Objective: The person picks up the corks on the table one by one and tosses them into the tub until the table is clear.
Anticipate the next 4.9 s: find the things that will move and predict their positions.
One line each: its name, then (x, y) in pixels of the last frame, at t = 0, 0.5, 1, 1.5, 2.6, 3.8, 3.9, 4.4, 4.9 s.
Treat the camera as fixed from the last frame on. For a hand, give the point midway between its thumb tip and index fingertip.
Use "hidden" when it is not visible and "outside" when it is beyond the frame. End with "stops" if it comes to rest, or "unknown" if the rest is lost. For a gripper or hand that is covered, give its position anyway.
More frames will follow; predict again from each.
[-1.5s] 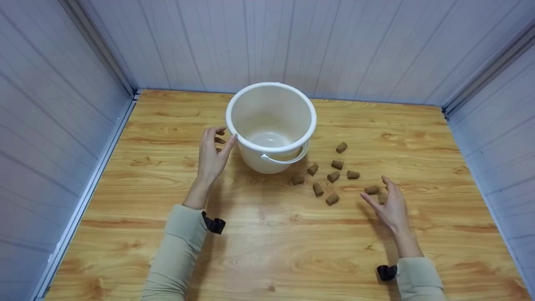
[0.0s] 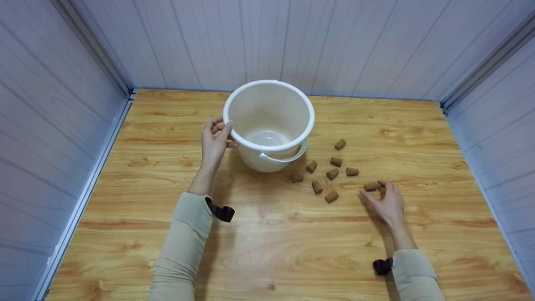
brown cork: (371, 186) (371, 186) (371, 187) (372, 187) (367, 175) (344, 151) (342, 147) (325, 130) (305, 118)
right hand: (368, 184) (367, 186) (368, 186) (368, 186) (362, 176) (342, 151) (339, 148) (322, 130) (302, 118)

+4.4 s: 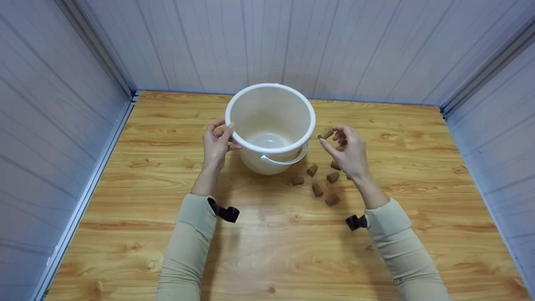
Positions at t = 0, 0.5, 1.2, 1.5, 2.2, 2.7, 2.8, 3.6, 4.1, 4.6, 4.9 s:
brown cork: (326, 133) (306, 121) (285, 112) (281, 113) hidden hidden hidden hidden hidden hidden hidden
right hand: (323, 133) (303, 121) (282, 113) (277, 110) (286, 113) (300, 123) (303, 126) (324, 151) (334, 164) (346, 176) (357, 181)

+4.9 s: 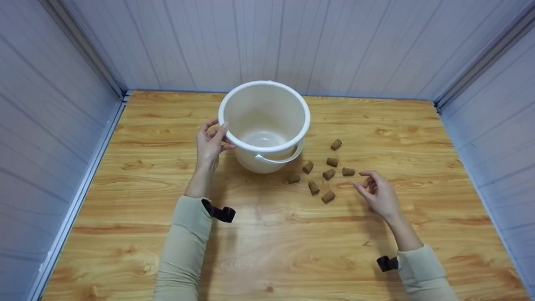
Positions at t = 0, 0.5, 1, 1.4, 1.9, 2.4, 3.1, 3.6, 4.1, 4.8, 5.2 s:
brown cork: hidden (376, 204) (376, 204) (376, 204) (376, 204) (376, 203) (377, 202) (374, 193) (368, 179) (352, 159) (342, 150)
right hand: (353, 177) (369, 190) (377, 199) (375, 202) (373, 202) (373, 202) (373, 200) (371, 193) (364, 179) (347, 158) (338, 149)

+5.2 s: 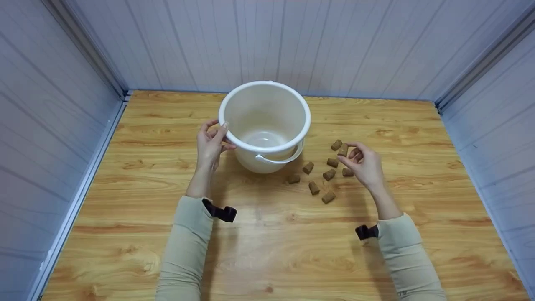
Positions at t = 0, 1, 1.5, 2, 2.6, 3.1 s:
brown cork: (343, 150) (319, 128) (304, 116) (289, 112) (278, 110) (273, 135)
right hand: (338, 149) (314, 127) (300, 116) (284, 112) (274, 110) (272, 105)

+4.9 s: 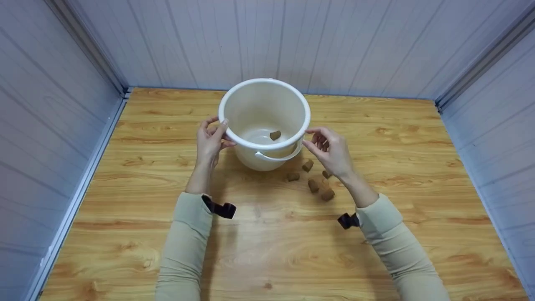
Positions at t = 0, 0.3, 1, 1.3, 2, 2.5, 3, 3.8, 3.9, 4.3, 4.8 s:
right hand: (302, 137) (308, 148) (317, 168) (319, 175) (323, 186) (325, 189) (324, 192) stops

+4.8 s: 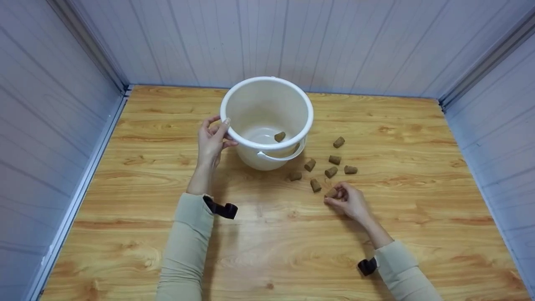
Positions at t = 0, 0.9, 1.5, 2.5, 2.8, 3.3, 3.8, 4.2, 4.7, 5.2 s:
brown cork: (331, 193) (329, 186) (324, 176) (312, 150) (306, 139) (291, 122) (280, 112) (275, 107) (276, 105) (275, 135)
right hand: (327, 194) (324, 186) (320, 177) (308, 149) (302, 140) (287, 124) (276, 113) (271, 109) (271, 104) (272, 103)

